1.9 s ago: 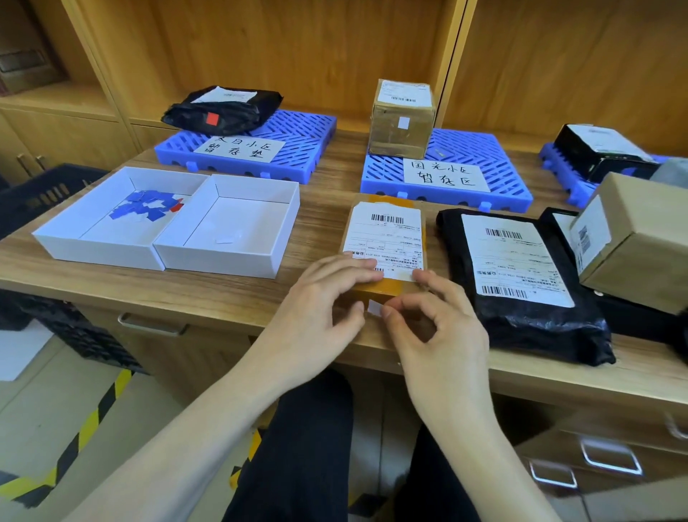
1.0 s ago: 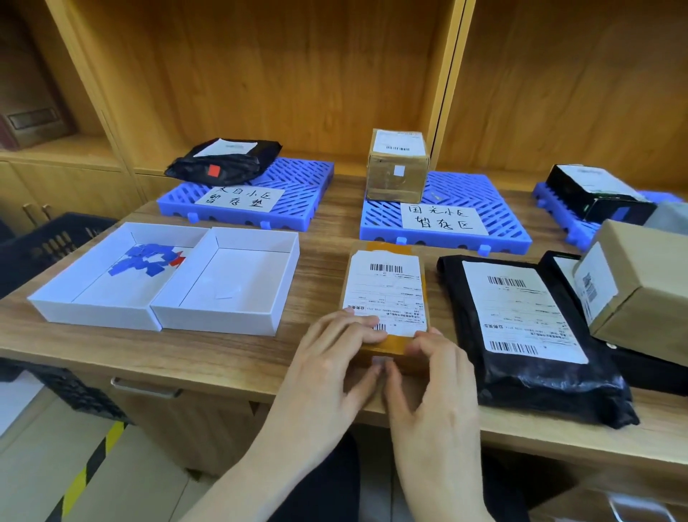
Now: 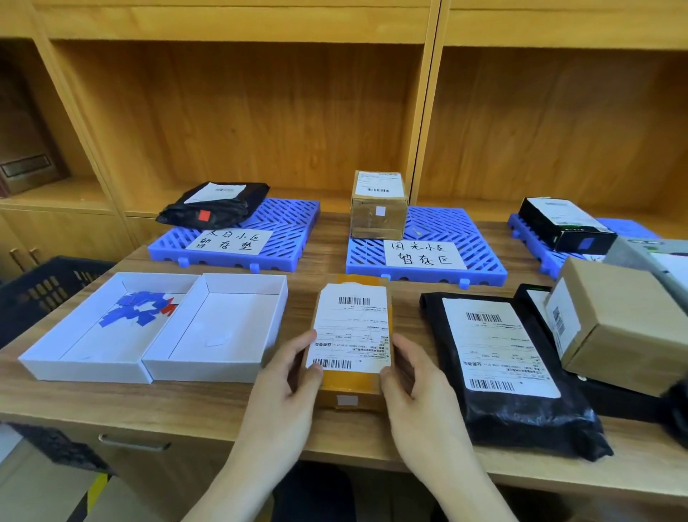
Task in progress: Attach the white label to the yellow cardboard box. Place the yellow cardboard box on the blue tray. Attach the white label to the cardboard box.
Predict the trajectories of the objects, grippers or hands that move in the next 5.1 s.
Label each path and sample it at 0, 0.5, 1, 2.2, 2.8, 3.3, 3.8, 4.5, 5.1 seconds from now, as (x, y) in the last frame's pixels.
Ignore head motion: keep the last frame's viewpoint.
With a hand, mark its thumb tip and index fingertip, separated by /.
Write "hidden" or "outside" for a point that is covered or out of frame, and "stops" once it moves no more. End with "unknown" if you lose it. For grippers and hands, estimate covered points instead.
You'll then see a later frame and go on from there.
small white label: (347, 400) (419, 351) (479, 267) (453, 238) stops
flat yellow cardboard box: (350, 339) (412, 291) (472, 231) (445, 219) stops
small brown cardboard box: (615, 325) (615, 325) (615, 325) (615, 325) (615, 325) (615, 325) (611, 327) (597, 308) (595, 297)
left hand: (319, 362)/(322, 325) (380, 320)/(387, 282) (449, 237)/(455, 214) (433, 218)/(438, 212) (441, 208)/(452, 199) (478, 240)/(491, 231) (560, 324)/(581, 315) (566, 307)/(565, 277) (575, 306)/(563, 283)
right hand: (382, 362)/(386, 323) (457, 315)/(441, 289) (508, 245)/(496, 239) (467, 221)/(459, 221) (496, 197)/(491, 193) (548, 219)/(541, 220) (624, 288)/(612, 279) (629, 277)/(618, 276) (648, 283)/(641, 268)

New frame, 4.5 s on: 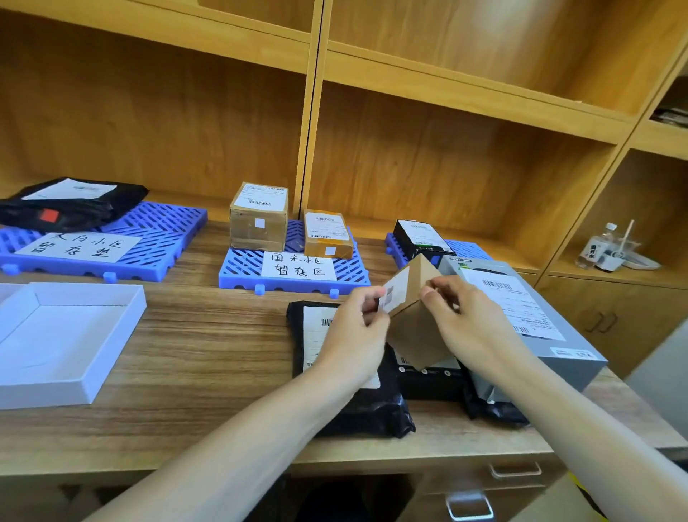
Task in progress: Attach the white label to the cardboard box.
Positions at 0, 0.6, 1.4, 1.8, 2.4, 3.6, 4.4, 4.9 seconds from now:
small brown cardboard box: (417, 312) (415, 303) (240, 303) (219, 333) stops
left hand: (384, 311)/(388, 287) (389, 310)/(385, 292) (195, 312)/(198, 285) (178, 339)/(181, 312) (99, 307)/(123, 293) outside outside outside
right hand: (425, 286)/(424, 286) (436, 291)/(437, 280) (259, 288)/(261, 286) (234, 321)/(233, 310) (219, 283)/(220, 263) outside outside outside

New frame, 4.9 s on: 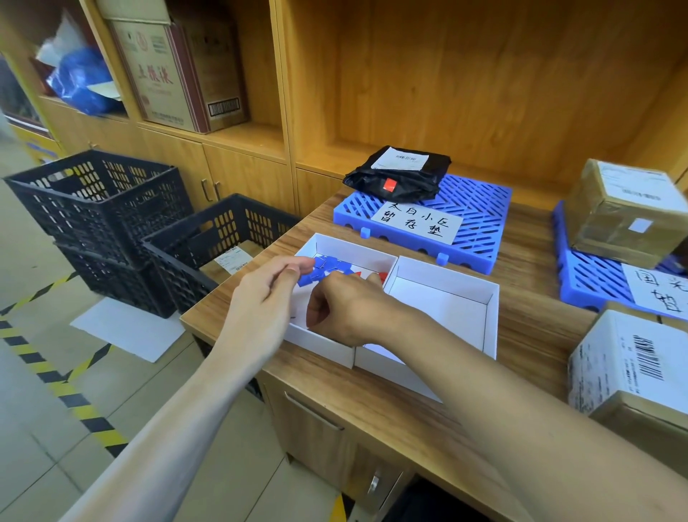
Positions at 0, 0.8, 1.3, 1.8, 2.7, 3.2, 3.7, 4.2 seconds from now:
small white label: hidden (359, 270) (408, 303) (429, 299) (440, 309) (434, 309) (439, 306) (443, 303)
left hand: (287, 265)/(316, 260) (349, 281)/(358, 276) (396, 300)/(405, 300) (417, 294)/(422, 300) (433, 310)/(440, 316) (421, 314)/(440, 316) (423, 309)/(436, 311) (430, 306)/(439, 304)
right hand: (315, 319)/(316, 324) (365, 282)/(367, 280) (414, 309)/(419, 300) (437, 303)/(433, 297) (449, 309)/(448, 304) (447, 314)/(441, 309) (449, 307)/(460, 303) (448, 311)/(449, 312)

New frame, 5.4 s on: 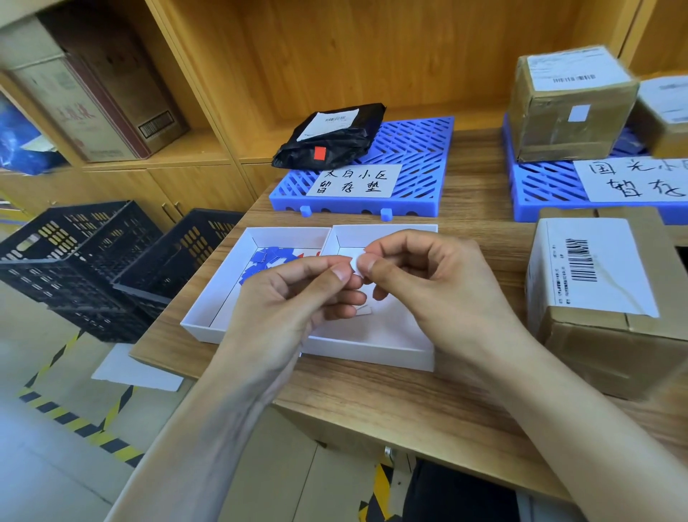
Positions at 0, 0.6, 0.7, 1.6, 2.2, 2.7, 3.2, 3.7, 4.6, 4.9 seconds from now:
small white label: (357, 265) (347, 270) (347, 274) (353, 267) (348, 267) (358, 280) (355, 284) (347, 284) (357, 266) (357, 261)
left hand: (342, 272)/(355, 271) (339, 277)/(348, 279) (338, 280)/(348, 281) (345, 277)/(356, 282) (337, 274)/(345, 270) (346, 288)/(358, 283) (345, 289)/(354, 287) (329, 284)/(336, 284) (345, 274)/(349, 273) (341, 271)/(356, 272)
right hand: (364, 264)/(362, 268) (356, 275)/(357, 281) (354, 280)/(353, 284) (362, 265)/(354, 257) (356, 276)/(356, 274) (364, 279)/(374, 284) (359, 290)/(366, 288) (368, 275)/(373, 273) (359, 272)/(364, 270) (362, 264)/(358, 257)

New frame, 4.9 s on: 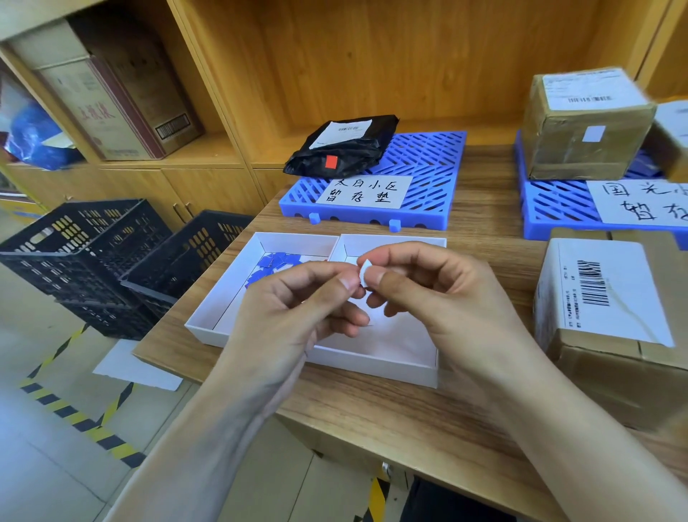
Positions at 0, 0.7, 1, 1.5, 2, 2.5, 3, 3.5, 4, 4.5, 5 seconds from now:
small white label: (364, 272) (353, 283) (356, 284) (363, 282) (360, 277) (367, 288) (389, 268) (394, 287) (473, 339) (590, 452) (624, 403)
left hand: (348, 282)/(363, 283) (350, 293)/(352, 294) (353, 296)/(358, 295) (354, 291)/(364, 292) (347, 287)/(357, 287) (351, 293)/(360, 292) (369, 307)/(363, 306) (377, 286)/(398, 288) (460, 342)/(478, 351) (589, 468)/(615, 472) (604, 406)/(637, 318)
right hand: (369, 276)/(365, 268) (363, 287)/(359, 285) (364, 288)/(355, 285) (371, 278)/(371, 266) (367, 291)/(368, 288) (371, 297)/(378, 298) (393, 279)/(400, 279) (397, 302)/(408, 303) (501, 364)/(515, 337) (609, 473)/(646, 495) (639, 417)/(650, 423)

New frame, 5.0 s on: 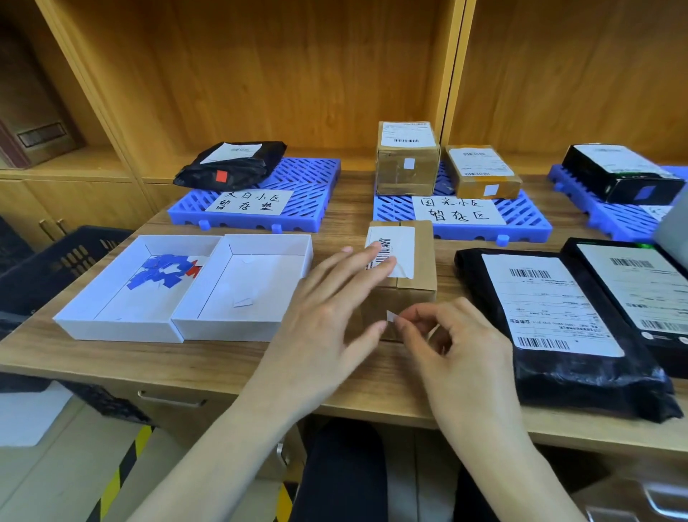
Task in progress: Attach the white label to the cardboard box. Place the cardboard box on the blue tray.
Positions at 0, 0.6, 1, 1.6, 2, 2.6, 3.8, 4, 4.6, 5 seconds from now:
small brown cardboard box: (400, 278) (400, 278) (400, 278) (399, 276) (399, 274) (500, 171) (499, 131) (496, 133) (502, 131) (502, 131)
small white label: (391, 316) (395, 310) (397, 309) (402, 308) (396, 308) (500, 206) (500, 144) (497, 145) (505, 138) (505, 138)
left hand: (381, 320)/(391, 262) (388, 312)/(393, 272) (388, 311)/(398, 267) (391, 318)/(374, 251) (401, 316)/(371, 243) (493, 211)/(470, 145) (490, 144)/(480, 112) (487, 145)/(476, 113) (503, 138)/(473, 116) (514, 216)/(504, 199)
right hand: (397, 322)/(399, 323) (399, 311)/(422, 315) (408, 312)/(433, 268) (428, 297)/(427, 256) (398, 317)/(436, 257) (507, 215)/(549, 151) (509, 146)/(524, 112) (507, 146)/(522, 116) (551, 137)/(571, 116) (560, 221)/(563, 204)

